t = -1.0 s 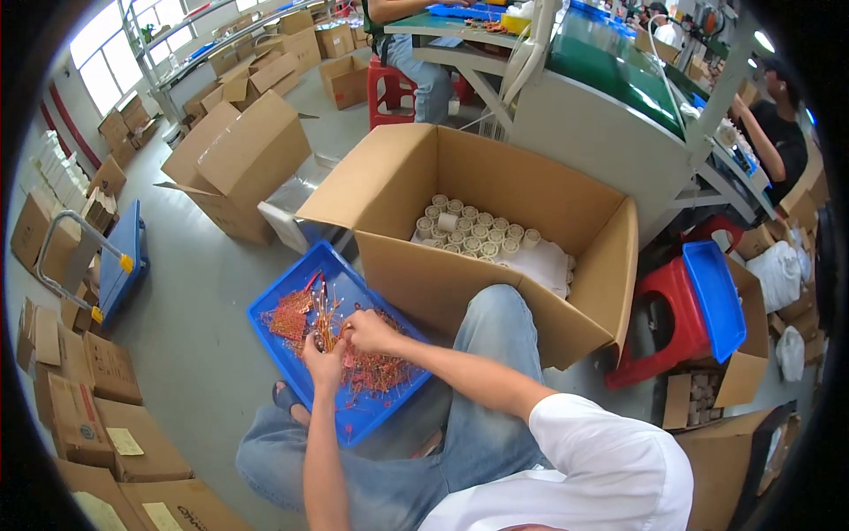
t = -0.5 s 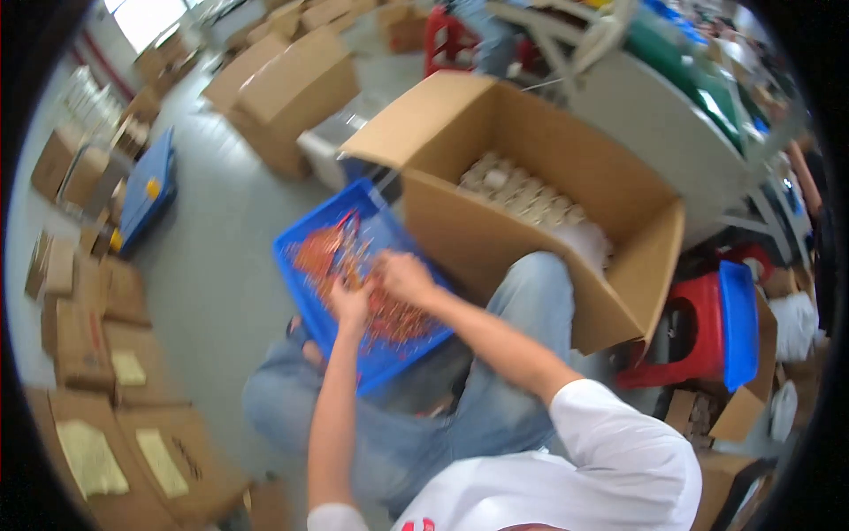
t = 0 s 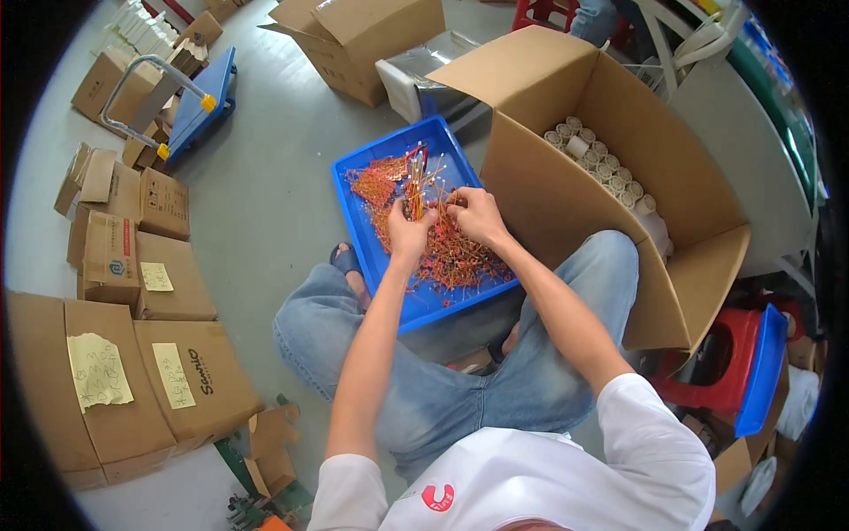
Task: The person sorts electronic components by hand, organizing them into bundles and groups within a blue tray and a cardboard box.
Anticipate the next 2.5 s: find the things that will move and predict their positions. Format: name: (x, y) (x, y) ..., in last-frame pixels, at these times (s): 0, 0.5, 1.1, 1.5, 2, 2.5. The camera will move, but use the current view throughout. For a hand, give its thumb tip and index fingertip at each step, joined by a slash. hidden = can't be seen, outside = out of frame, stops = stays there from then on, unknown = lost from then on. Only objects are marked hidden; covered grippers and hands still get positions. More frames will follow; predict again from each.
bundle of orange wired electronic components: (415, 195) (428, 197) (424, 202) (427, 200) (433, 206) (415, 211)
right hand: (450, 208)/(450, 202) (449, 212)/(453, 212) (450, 209)/(455, 186) (451, 216)/(473, 182) (448, 221)/(450, 219) (452, 210)/(455, 197)

